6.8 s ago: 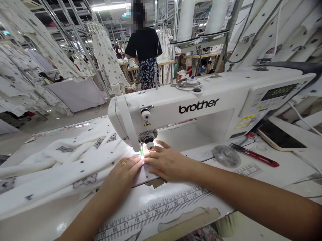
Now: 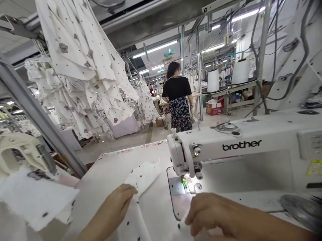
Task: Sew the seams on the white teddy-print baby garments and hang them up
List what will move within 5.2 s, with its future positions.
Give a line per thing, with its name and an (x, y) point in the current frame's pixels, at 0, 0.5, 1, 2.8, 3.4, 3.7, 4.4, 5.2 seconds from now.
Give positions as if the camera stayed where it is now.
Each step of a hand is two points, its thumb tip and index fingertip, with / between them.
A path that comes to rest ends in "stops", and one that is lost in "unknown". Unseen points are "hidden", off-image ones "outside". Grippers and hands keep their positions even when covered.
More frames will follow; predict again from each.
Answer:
small ruffled teddy-print bodice piece: (148, 204) (154, 199) (159, 199) (156, 199) (162, 196) (162, 195) (162, 196) (158, 188)
left hand: (129, 195)/(139, 194) (156, 181)/(160, 173) (181, 220)/(191, 209) (181, 203)/(190, 196) (179, 202)/(190, 192) (179, 202)/(191, 191) (176, 200)/(192, 199) (172, 186)/(187, 188)
right hand: outside (214, 237)/outside (195, 216)/(191, 216) unknown

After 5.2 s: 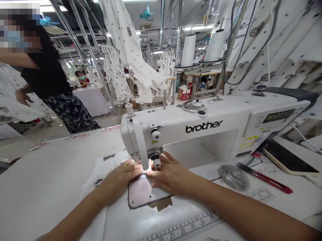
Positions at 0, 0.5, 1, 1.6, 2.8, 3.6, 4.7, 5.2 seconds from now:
small ruffled teddy-print bodice piece: (111, 179) (107, 183) (107, 181) (99, 218) (100, 193) (101, 191) (99, 184) (102, 189)
left hand: (130, 172)/(146, 172) (128, 171)/(144, 168) (126, 169)/(140, 167) (113, 176)/(118, 167) (135, 185)/(147, 175) (136, 185)/(148, 179) (125, 181)/(143, 168) (80, 182)/(79, 178)
right hand: (152, 185)/(148, 176) (152, 184)/(150, 176) (152, 181)/(149, 176) (149, 204)/(143, 192) (150, 186)/(150, 182) (152, 187)/(152, 182) (150, 186)/(150, 181) (147, 200)/(141, 191)

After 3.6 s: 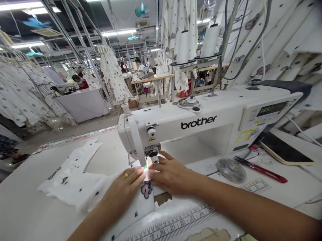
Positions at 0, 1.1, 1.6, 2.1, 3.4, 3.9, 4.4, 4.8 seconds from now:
small ruffled teddy-print bodice piece: (103, 189) (101, 183) (104, 187) (125, 215) (131, 206) (133, 220) outside outside
left hand: (137, 182)/(148, 176) (126, 179)/(144, 166) (83, 181)/(81, 178) unknown
right hand: (152, 183)/(153, 179) (150, 182)/(151, 178) (148, 196)/(142, 187) (148, 228)/(143, 208) (151, 193)/(143, 188) (148, 202)/(137, 196) (122, 232)/(111, 210) outside/(115, 198)

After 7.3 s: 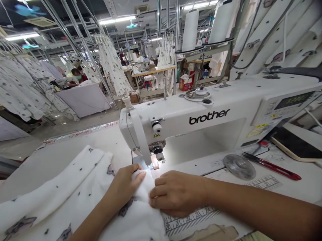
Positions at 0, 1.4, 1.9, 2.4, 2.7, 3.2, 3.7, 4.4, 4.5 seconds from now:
large gathered teddy-print garment panel: (83, 201) (82, 207) (81, 203) (88, 203) (90, 203) (90, 204) (87, 204) (89, 203) (93, 205)
left hand: (144, 171)/(141, 177) (142, 171)/(141, 174) (142, 162)/(143, 164) unknown
right hand: (162, 207)/(156, 206) (155, 189)/(156, 186) (155, 175)/(153, 171) (156, 177)/(154, 171) (158, 174)/(157, 171) (160, 182)/(161, 179) (157, 173)/(156, 171) (161, 195)/(165, 188) (158, 186)/(159, 181)

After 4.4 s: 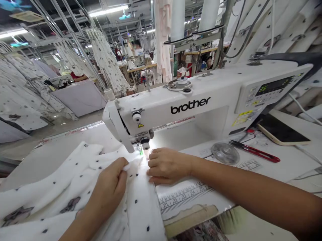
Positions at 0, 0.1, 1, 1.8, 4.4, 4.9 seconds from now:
large gathered teddy-print garment panel: (80, 191) (85, 192) (84, 192) (87, 187) (58, 232) (67, 225)
left hand: (122, 169)/(125, 176) (131, 170)/(128, 175) (136, 173)/(146, 169) (139, 176)/(148, 167) unknown
right hand: (150, 182)/(155, 176) (148, 174)/(150, 170) (152, 177)/(152, 173) (150, 169)/(146, 164) outside outside

